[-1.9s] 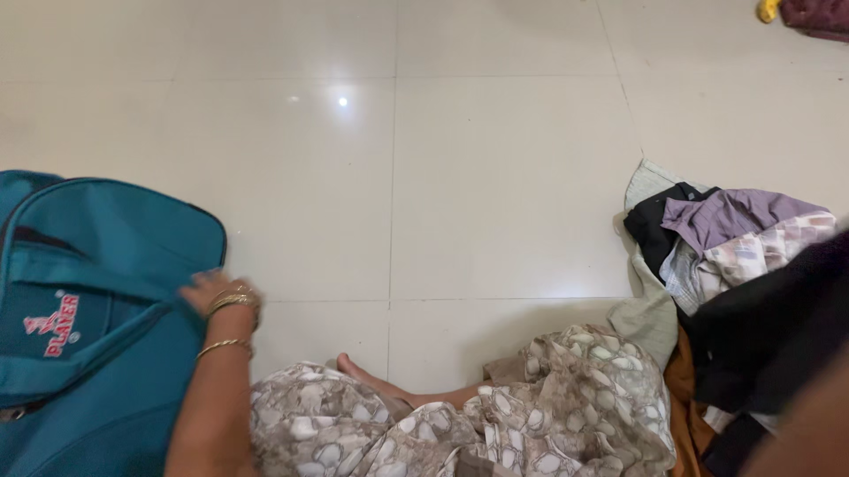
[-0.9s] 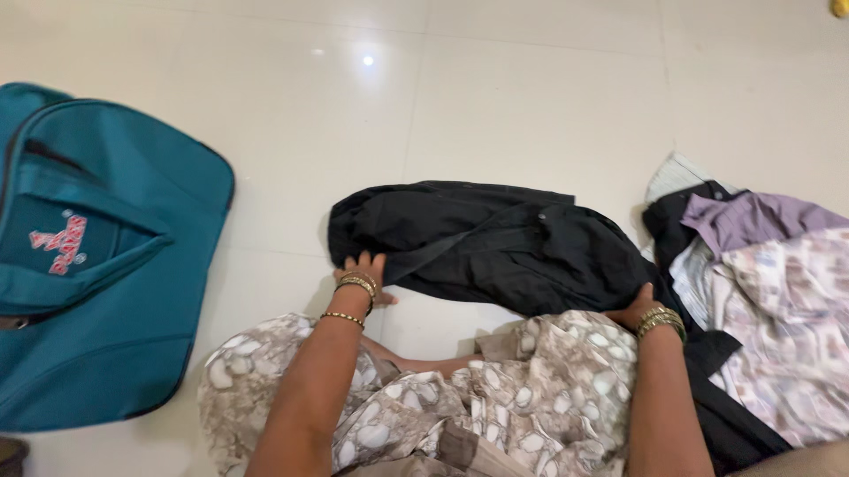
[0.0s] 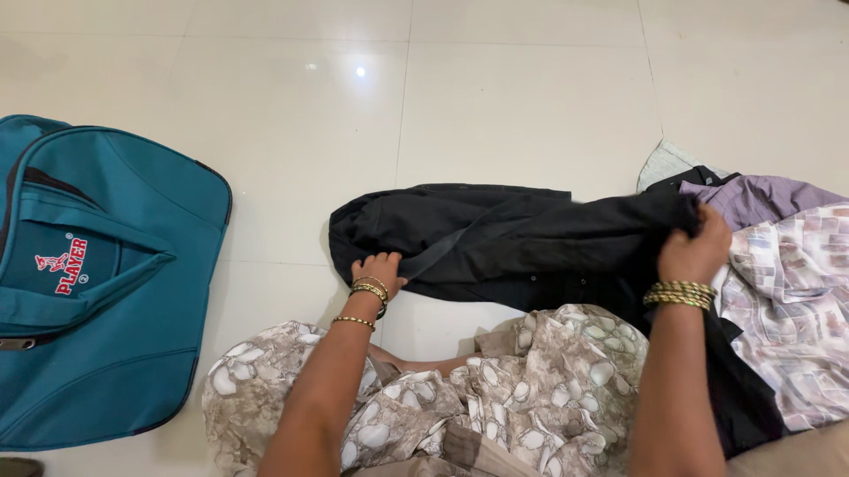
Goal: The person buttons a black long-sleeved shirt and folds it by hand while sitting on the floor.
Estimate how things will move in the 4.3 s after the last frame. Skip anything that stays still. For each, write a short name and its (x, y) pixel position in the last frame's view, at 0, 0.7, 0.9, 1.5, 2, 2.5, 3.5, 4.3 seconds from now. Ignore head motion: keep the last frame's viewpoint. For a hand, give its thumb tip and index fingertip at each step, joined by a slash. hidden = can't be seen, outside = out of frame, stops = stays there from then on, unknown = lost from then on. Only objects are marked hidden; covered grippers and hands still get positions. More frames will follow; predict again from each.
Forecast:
black long-sleeved shirt: (550, 252) (522, 247) (499, 244) (515, 261) (550, 295) (565, 270) (634, 386) (714, 65)
left hand: (405, 279)/(398, 257) (395, 270)/(386, 262) (398, 289)/(381, 270) (369, 278)/(376, 270) (340, 242)/(336, 225) (441, 305)/(408, 272) (354, 304)/(355, 278) outside
right hand: (680, 233)/(697, 214) (502, 237)/(522, 211) (498, 236)/(514, 209) (567, 231)/(571, 222) (658, 178)/(621, 183) (694, 181)/(659, 192) outside (663, 357)/(644, 341)

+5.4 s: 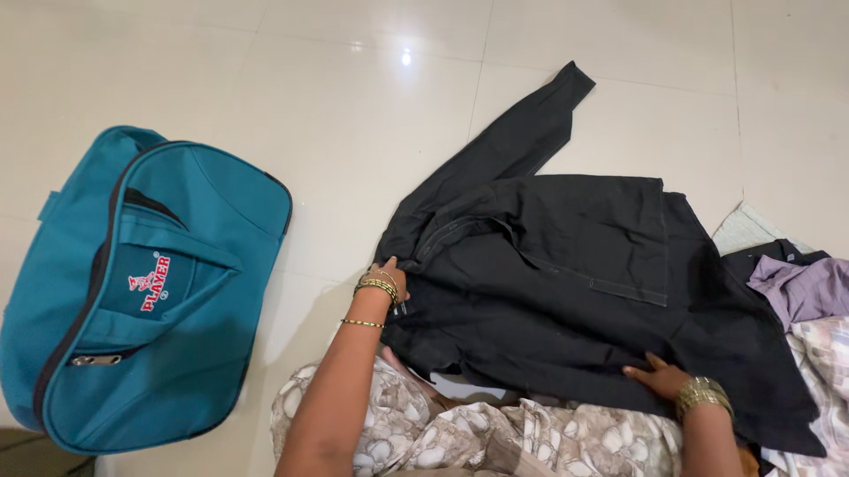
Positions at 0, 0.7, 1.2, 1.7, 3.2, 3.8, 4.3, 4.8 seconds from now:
black long-sleeved shirt: (577, 272) (557, 253) (556, 250) (557, 255) (550, 266) (559, 261) (564, 272) (565, 270)
left hand: (406, 298)/(399, 280) (391, 281)/(395, 256) (374, 246)/(372, 239) (374, 284)/(371, 292) (396, 269)/(390, 262) (395, 297)/(355, 298) (383, 312)/(366, 311) (387, 292)/(373, 294)
right hand: (614, 374)/(640, 347) (628, 316)/(662, 282) (630, 332)/(652, 303) (623, 356)/(621, 343) (650, 293)/(638, 286) (457, 331)/(448, 316) (430, 303)/(409, 288) (443, 302)/(450, 288)

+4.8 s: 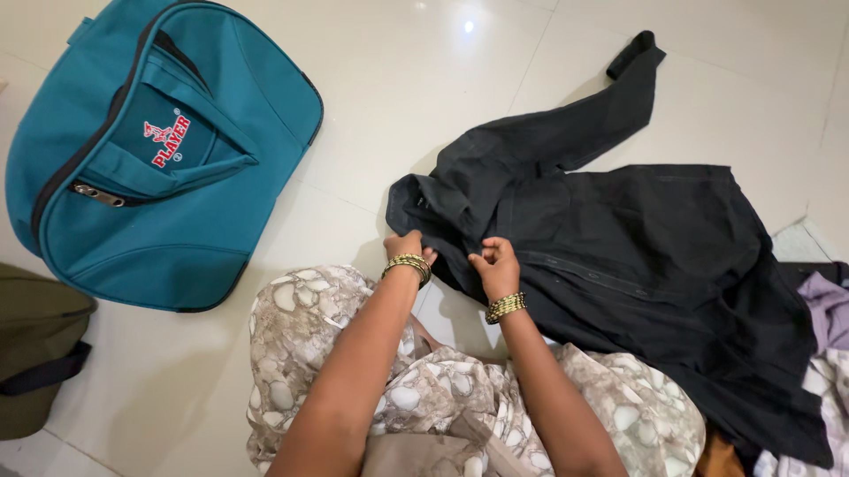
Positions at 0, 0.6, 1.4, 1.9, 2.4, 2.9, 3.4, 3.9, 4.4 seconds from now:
black long-sleeved shirt: (610, 252) (614, 251) (613, 249) (618, 252) (612, 247) (611, 246) (612, 245) (630, 249) (628, 254)
left hand: (418, 234)/(403, 234) (461, 245)/(457, 246) (465, 244)/(448, 251) (458, 249)/(446, 255) (461, 256)/(457, 253) (463, 273)/(456, 278) (467, 266)/(457, 265) (488, 269)/(482, 267) (494, 275)/(497, 262)
right hand: (473, 257)/(484, 244) (478, 253)/(474, 248) (475, 254)/(473, 245) (469, 237)/(469, 231) (473, 266)/(480, 254) (479, 257)/(482, 253) (489, 256)/(488, 255) (507, 287)/(512, 281) (506, 274)/(506, 276)

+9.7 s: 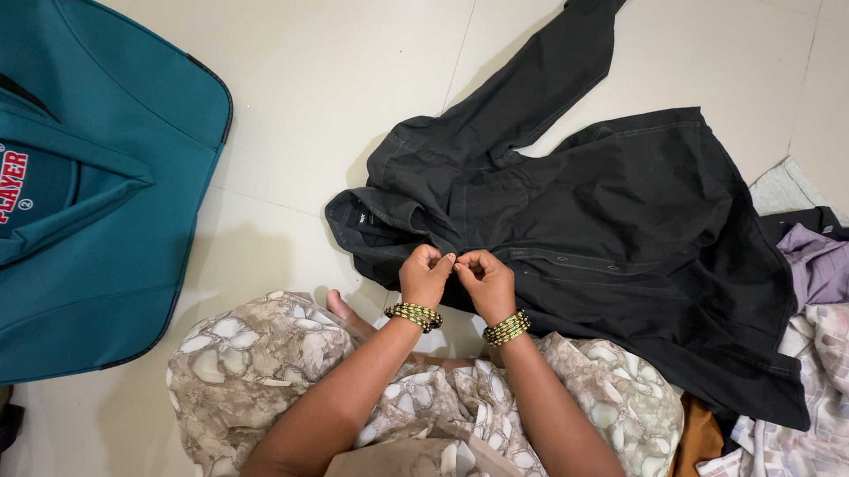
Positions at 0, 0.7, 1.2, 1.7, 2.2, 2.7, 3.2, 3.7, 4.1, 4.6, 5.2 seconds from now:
black long-sleeved shirt: (584, 227) (584, 227) (579, 223) (581, 233) (567, 239) (569, 238) (571, 240) (568, 238) (569, 230) stops
left hand: (452, 254)/(444, 262) (449, 258)/(443, 256) (448, 261)/(439, 256) (425, 244)/(413, 235) (416, 251)/(409, 245) (449, 273)/(451, 262) (463, 275)/(456, 270) (467, 280)/(459, 280) (466, 264)/(472, 262) (476, 264)/(472, 264) (476, 262)/(471, 264)
right hand: (458, 265)/(461, 263) (462, 262)/(458, 262) (462, 259)/(460, 261) (508, 247)/(508, 237) (476, 263)/(476, 256) (469, 266)/(467, 261) (466, 274)/(472, 269) (489, 286)/(493, 280) (483, 271)/(487, 268) (483, 264)/(486, 261) (486, 262)/(490, 260)

